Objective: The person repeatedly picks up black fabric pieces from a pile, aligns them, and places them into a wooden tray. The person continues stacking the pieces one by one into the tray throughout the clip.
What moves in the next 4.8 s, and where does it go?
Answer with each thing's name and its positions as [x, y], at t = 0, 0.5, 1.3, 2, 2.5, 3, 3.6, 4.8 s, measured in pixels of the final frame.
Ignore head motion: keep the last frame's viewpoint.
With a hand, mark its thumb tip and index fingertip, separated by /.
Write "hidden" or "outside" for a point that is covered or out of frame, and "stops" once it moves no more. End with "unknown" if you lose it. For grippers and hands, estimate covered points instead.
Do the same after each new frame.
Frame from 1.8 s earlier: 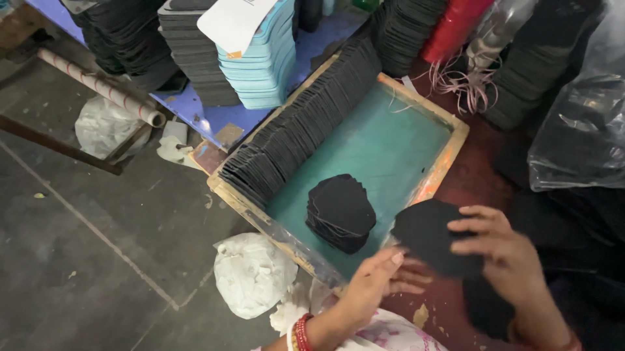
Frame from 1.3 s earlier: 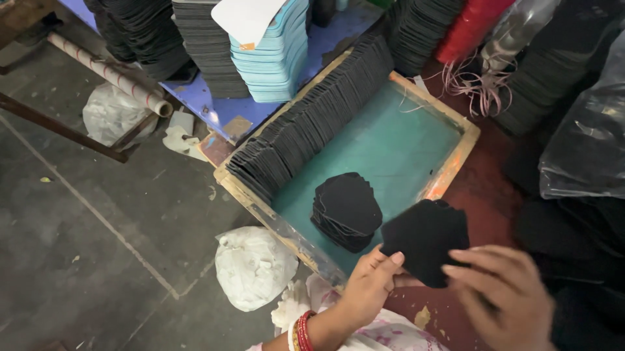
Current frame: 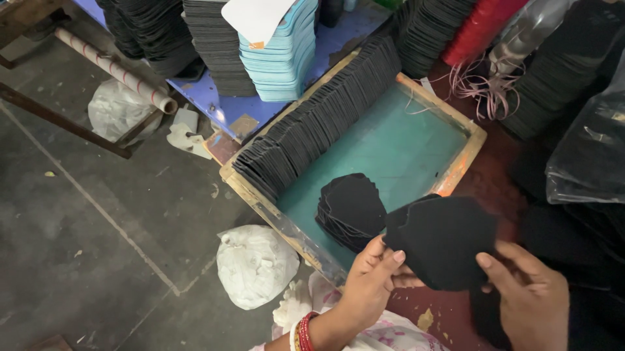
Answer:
thick stack of black fabric pieces: [351, 211] [351, 211] [356, 208] [412, 268] [460, 338] [469, 340] [474, 343] outside
thin bunch of black fabric pieces: [415, 226] [430, 208] hidden hidden hidden hidden hidden hidden
left hand: [398, 252]/[408, 238] [331, 221]/[331, 206] [349, 198]/[340, 193] [406, 296]/[373, 220] outside/[426, 275] [449, 343]/[431, 278] [463, 345]/[450, 279] outside/[428, 281]
right hand: [484, 259]/[492, 247] [444, 215]/[447, 194] [370, 204]/[365, 189] [420, 281]/[418, 212] [451, 339]/[458, 266] [463, 327]/[463, 274] [459, 320]/[458, 268] [451, 344]/[462, 281]

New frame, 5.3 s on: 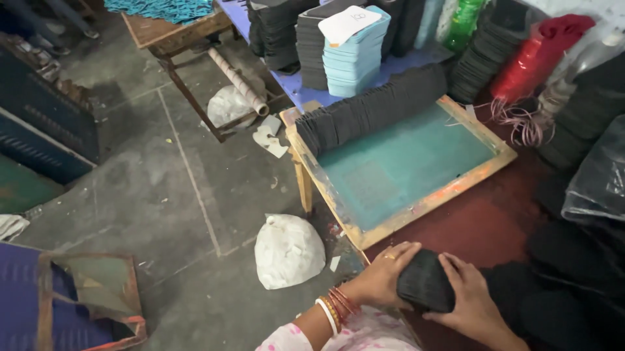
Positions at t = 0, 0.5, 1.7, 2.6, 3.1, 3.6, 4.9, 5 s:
thick stack of black fabric pieces: [426, 281] [427, 281] [354, 218] [354, 238] [356, 237] [358, 236] [364, 202] [374, 185]
tangle of pink strings: [520, 122] [520, 122] [520, 122] [509, 128] [526, 107] [513, 107] stops
left hand: [409, 310]/[416, 243] [413, 307]/[418, 243] [340, 223]/[335, 196] [325, 238]/[330, 227] unknown
right hand: [426, 313]/[445, 251] [423, 310]/[443, 253] [556, 194]/[551, 202] [488, 137]/[502, 122] [526, 104]/[539, 105] [445, 118]/[443, 98] [450, 140]/[455, 121] [402, 164]/[411, 128]

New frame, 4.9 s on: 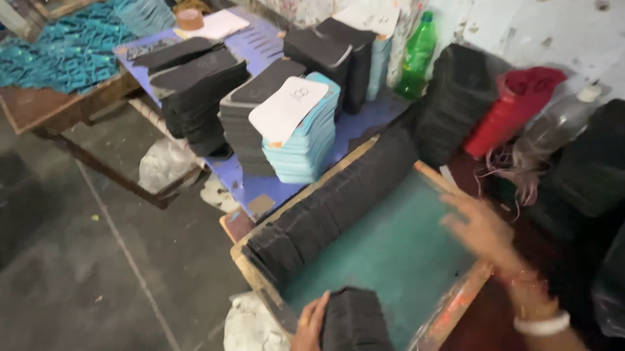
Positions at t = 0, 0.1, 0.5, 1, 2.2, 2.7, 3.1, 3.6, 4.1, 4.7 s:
thick stack of black fabric pieces: [353, 320] [368, 318] [365, 309] [429, 201] [422, 192] stops
left hand: [325, 325]/[324, 294] [347, 331]/[337, 274] [362, 344]/[351, 270] [339, 338]/[332, 301] [311, 346]/[303, 322] [305, 350]/[295, 326] outside/[309, 332] outside outside outside
right hand: [443, 225]/[445, 200] [400, 291]/[402, 234] [376, 345]/[374, 277] [426, 216]/[450, 170] [416, 205]/[460, 189] [417, 209]/[448, 189] [483, 340]/[491, 312] outside outside outside

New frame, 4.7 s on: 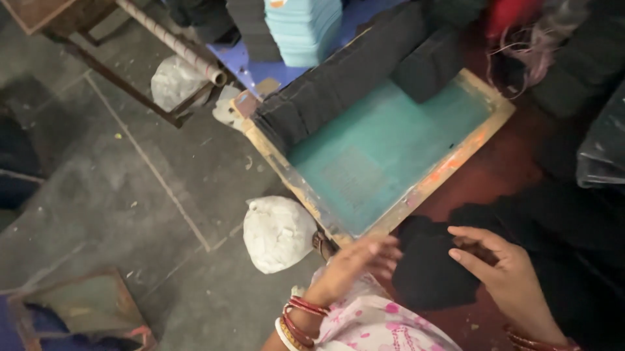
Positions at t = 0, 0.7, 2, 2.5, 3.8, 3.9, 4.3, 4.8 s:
uneven stack of black fabric pieces: hidden [422, 261] [377, 271] [359, 269] [357, 275] [357, 275] [368, 273] [344, 272]
left hand: [376, 253]/[382, 239] [396, 275]/[405, 266] [322, 249]/[392, 250] [327, 262]/[381, 243] [335, 266]/[379, 255] [335, 268]/[375, 250] [380, 316]/[359, 233] [353, 285]/[360, 256]
right hand: [456, 253]/[453, 230] [438, 281]/[442, 240] [423, 294]/[420, 279] [428, 301]/[418, 286] [475, 269]/[479, 232] [475, 273]/[478, 236] [408, 287]/[410, 261] [488, 262]/[498, 234]

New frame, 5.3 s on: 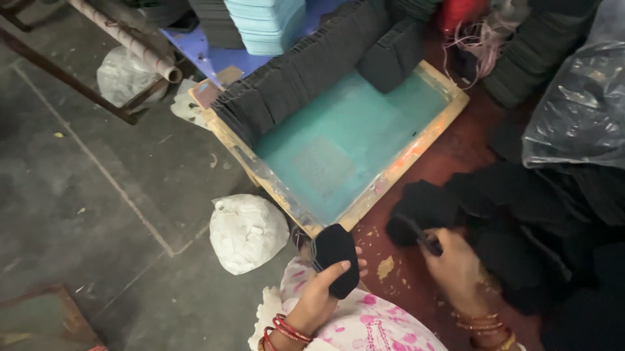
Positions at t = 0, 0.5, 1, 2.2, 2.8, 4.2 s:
uneven stack of black fabric pieces: [335, 259] [341, 257] [330, 256] [340, 253] [328, 248] [322, 254]
black fabric piece: hidden [419, 210] [426, 221] hidden hidden hidden
black fabric piece: hidden hidden hidden [426, 203] [423, 219] hidden
left hand: [343, 265]/[352, 248] [350, 269]/[360, 248] [338, 286]/[350, 234] [338, 267]/[358, 237] [326, 270]/[357, 232] [330, 282]/[352, 239]
right hand: [421, 245]/[432, 234] [406, 245]/[408, 229] [433, 233]/[435, 213] [422, 217]/[418, 206] [428, 223]/[428, 212] [383, 270]/[395, 253]

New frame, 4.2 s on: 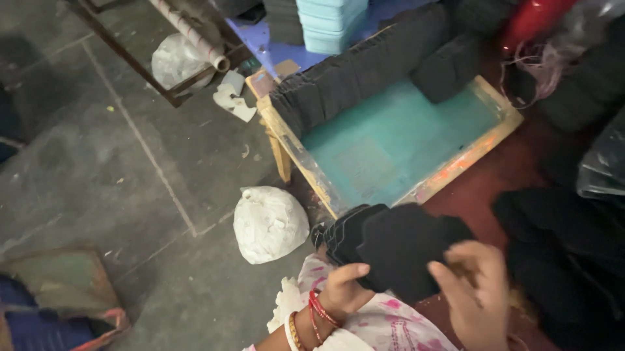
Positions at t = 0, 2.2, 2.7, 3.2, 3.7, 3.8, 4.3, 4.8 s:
uneven stack of black fabric pieces: [356, 244] [353, 236] [347, 239] [348, 239] [350, 242] [352, 243] [355, 243] [369, 246]
black fabric piece: hidden [461, 234] [461, 234] [461, 234] [461, 234] [461, 234] [467, 234] [474, 256]
left hand: [364, 271]/[387, 233] [360, 256]/[371, 235] [353, 258]/[365, 238] [354, 258]/[366, 238] [356, 261]/[367, 240] [359, 262]/[371, 240] [363, 261]/[373, 238] [372, 268]/[391, 246]

